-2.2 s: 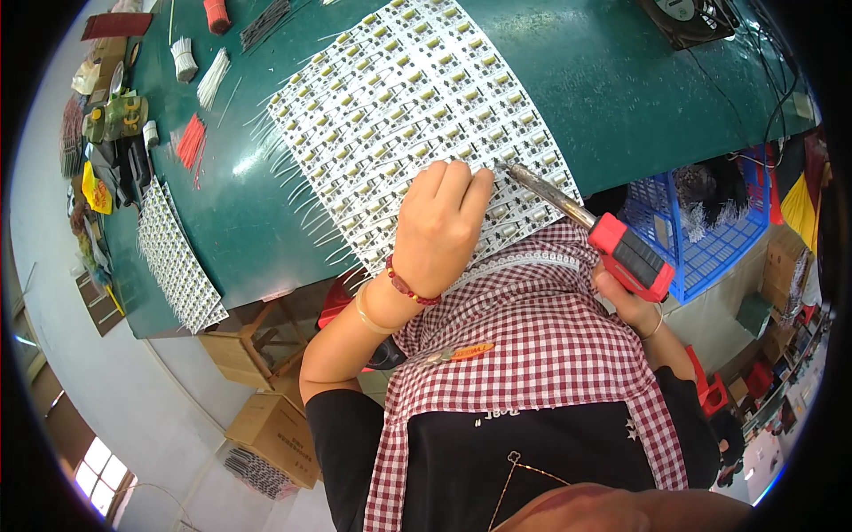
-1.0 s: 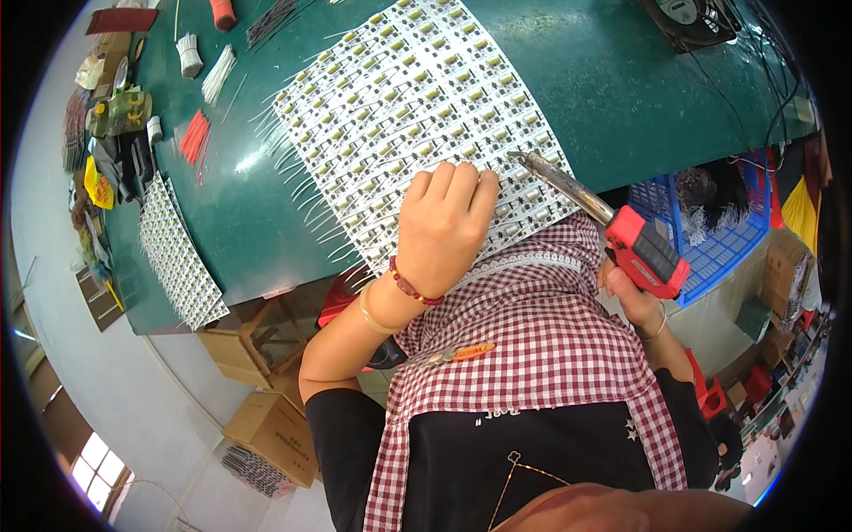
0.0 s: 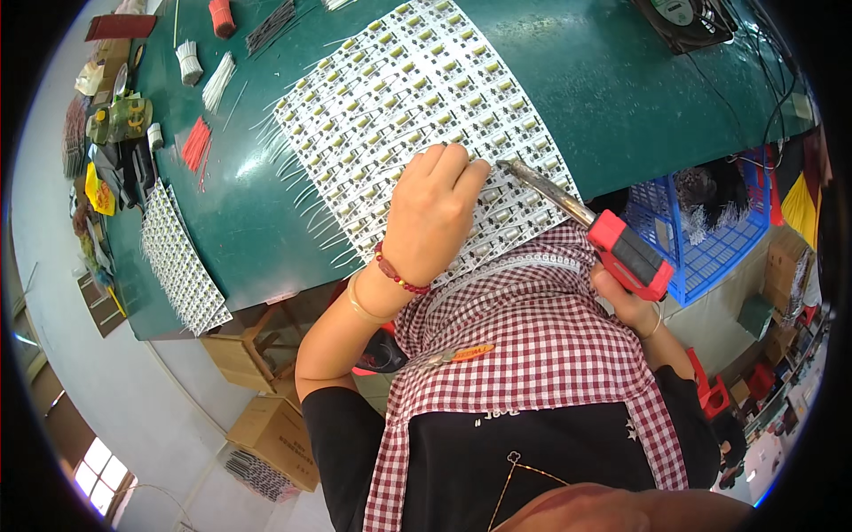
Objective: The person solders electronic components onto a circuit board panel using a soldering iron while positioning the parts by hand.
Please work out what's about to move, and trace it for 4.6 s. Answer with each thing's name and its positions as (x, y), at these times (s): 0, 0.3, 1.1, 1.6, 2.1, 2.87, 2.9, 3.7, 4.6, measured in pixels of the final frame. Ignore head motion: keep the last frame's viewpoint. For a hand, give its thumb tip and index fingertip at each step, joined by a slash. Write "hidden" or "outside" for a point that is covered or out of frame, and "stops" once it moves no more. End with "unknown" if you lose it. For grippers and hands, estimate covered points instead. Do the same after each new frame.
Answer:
red soldering gun: (614, 241) (624, 237) (617, 223) (608, 226) (619, 226) (609, 223) (609, 224) (625, 214) (616, 208)
left hand: (461, 181)/(482, 170) (463, 181)/(481, 171) (461, 179)/(476, 164) (461, 177)/(479, 162) (465, 178)/(480, 163) (465, 157)/(475, 151) (466, 157)/(476, 151) (444, 153)/(452, 148) (465, 141)/(470, 119)
right hand: (590, 280)/(593, 262) (596, 277)/(596, 261) (595, 265)/(596, 254) (589, 272)/(589, 244) (594, 272)/(592, 244) (589, 267)/(590, 247) (588, 267)/(590, 246) (602, 256)/(601, 214) (592, 256)/(592, 230)

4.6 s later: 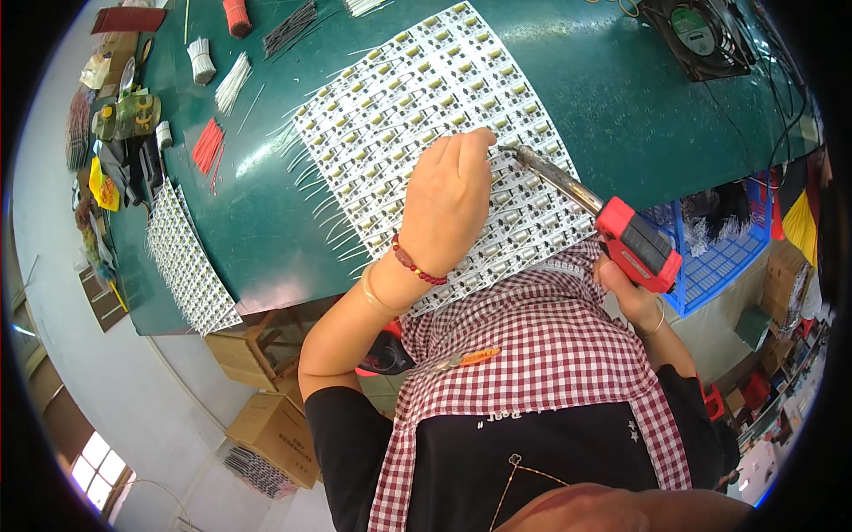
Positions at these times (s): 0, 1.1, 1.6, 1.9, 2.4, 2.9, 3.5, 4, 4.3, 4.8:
red soldering gun: (620, 227) (618, 218) (612, 221) (616, 218) (622, 222) (680, 183) (643, 193) (680, 155) (701, 163) (723, 133)
white circuit board panel: (439, 154) (439, 154) (439, 154) (439, 154) (439, 154) (445, 153) (433, 173) (425, 187) stops
left hand: (482, 162)/(489, 142) (470, 146)/(475, 100) (474, 141)/(488, 98) (473, 141)/(487, 100) (475, 140)/(489, 99) (467, 145)/(473, 108) (456, 192)/(459, 174) (373, 39)/(367, 18) (378, 8)/(369, 5) (375, 1)/outside
right hand: (596, 272)/(597, 247) (596, 263)/(595, 253) (591, 265)/(591, 250) (594, 265)/(594, 256) (595, 266)/(597, 249) (660, 219)/(646, 186) (627, 231)/(609, 200) (670, 187)/(648, 163) (687, 194)/(666, 167) (710, 172)/(685, 139)

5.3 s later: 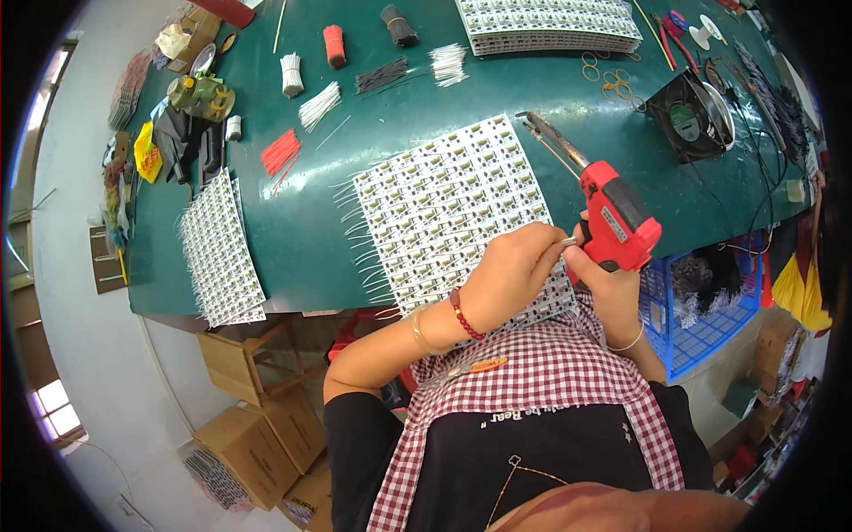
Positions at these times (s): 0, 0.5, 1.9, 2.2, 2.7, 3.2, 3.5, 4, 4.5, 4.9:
red soldering gun: (607, 199) (596, 220) (587, 276) (595, 280) (590, 281) (599, 277) (593, 275) (598, 275) (594, 263) (583, 265)
small bunch of white wires: (567, 241) (563, 259) hidden hidden hidden hidden hidden hidden hidden hidden
left hand: (560, 248)/(563, 238) (550, 263)/(555, 255) (477, 244)/(494, 231) (478, 243)/(493, 231) (478, 243)/(496, 229) (475, 241)/(491, 227) (472, 233)/(491, 220) stops
right hand: (567, 251)/(581, 219) (562, 264)/(572, 250) (577, 312)/(579, 295) (578, 315)/(581, 301) (575, 315)/(580, 296) (583, 313)/(583, 297) (576, 315)/(577, 299) (580, 315)/(580, 295) (580, 303)/(578, 286) (571, 304)/(573, 288)

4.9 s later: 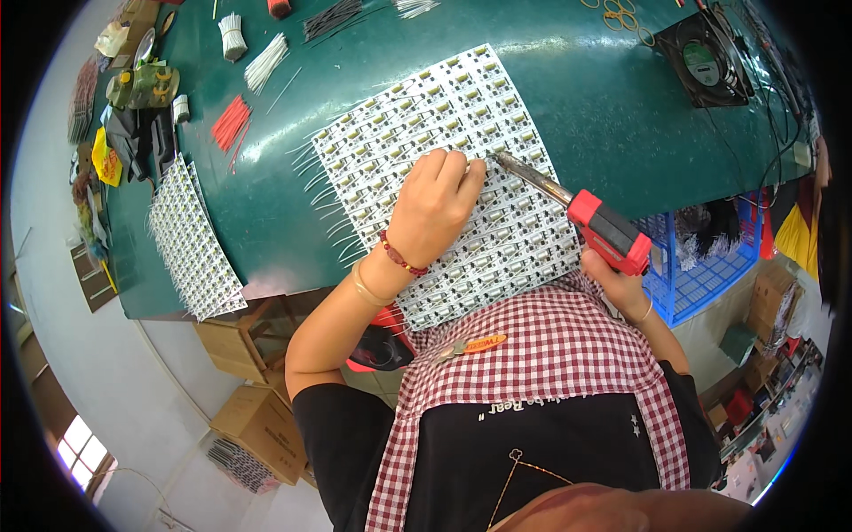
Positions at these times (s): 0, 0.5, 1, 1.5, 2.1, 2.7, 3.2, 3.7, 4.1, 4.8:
red soldering gun: (591, 217) (596, 218) (612, 214) (612, 208) (594, 209) (589, 212) (607, 207) (599, 189) (590, 191) (597, 191)
left hand: (461, 183)/(480, 163) (462, 181)/(480, 163) (464, 183)/(480, 163) (457, 178)/(473, 159) (457, 171)/(477, 152) (458, 169)/(476, 149) (459, 170)/(476, 149) (454, 163)/(469, 144) stops
right hand: (578, 262)/(580, 244) (582, 261)/(584, 242) (594, 255)/(593, 235) (595, 251)/(594, 245) (586, 248)/(586, 239) (580, 258)/(583, 239) (591, 253)/(590, 241) (589, 241)/(591, 224) (581, 239)/(585, 214) (585, 240)/(589, 214)

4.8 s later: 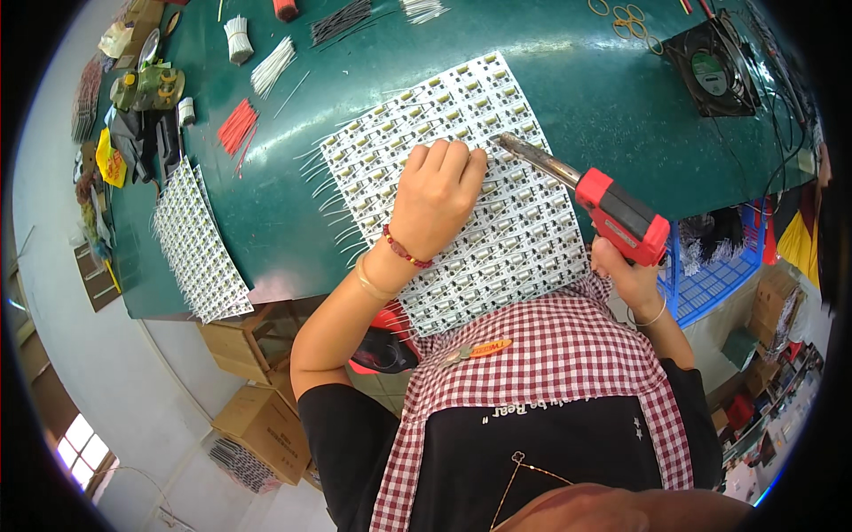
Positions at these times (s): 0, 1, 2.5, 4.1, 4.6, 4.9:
left hand: (465, 174)/(474, 156) (452, 160)/(473, 144) (451, 158)/(471, 146) (557, 241)/(561, 234) stops
right hand: (590, 248)/(593, 223) (586, 245)/(588, 219) (589, 240)/(587, 221) (577, 244)/(590, 200) stops

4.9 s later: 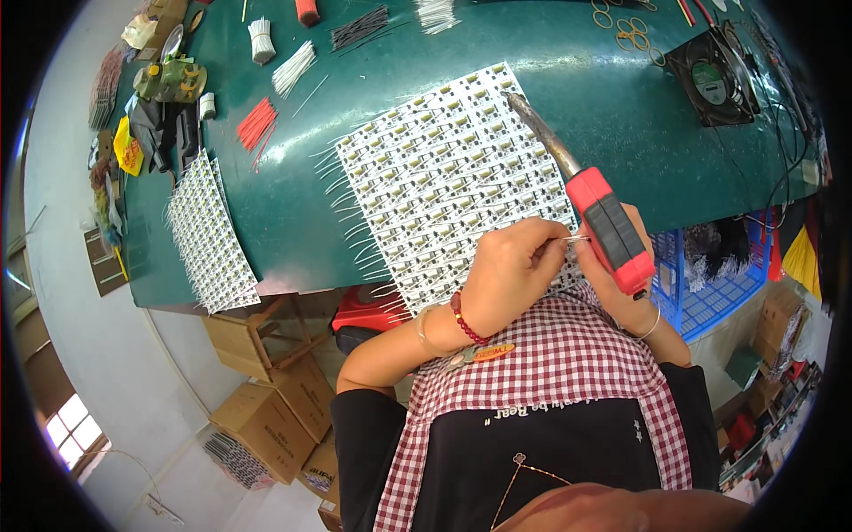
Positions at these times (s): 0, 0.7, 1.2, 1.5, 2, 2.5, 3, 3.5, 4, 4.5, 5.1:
red soldering gun: (598, 209) (597, 209) (612, 192) (622, 191) (598, 175) (587, 190) (591, 189) (606, 185) (600, 180) (590, 185) (602, 176)
left hand: (558, 243)/(561, 234) (557, 240)/(560, 232) (556, 246)/(564, 239) (550, 244)/(559, 235) (460, 159)/(477, 144) (462, 159)/(478, 145) (464, 160)/(478, 145) (467, 159)/(478, 146) (461, 151)/(469, 138) stops
right hand: (580, 246)/(589, 205) (578, 245)/(589, 205) (581, 244)/(584, 238) (593, 243)/(591, 226) (592, 221)/(599, 214) (582, 235)/(592, 216) (584, 236)/(592, 217) (590, 233)/(596, 227) (590, 225)/(597, 221) (581, 232)/(586, 210) (590, 225)/(592, 208)

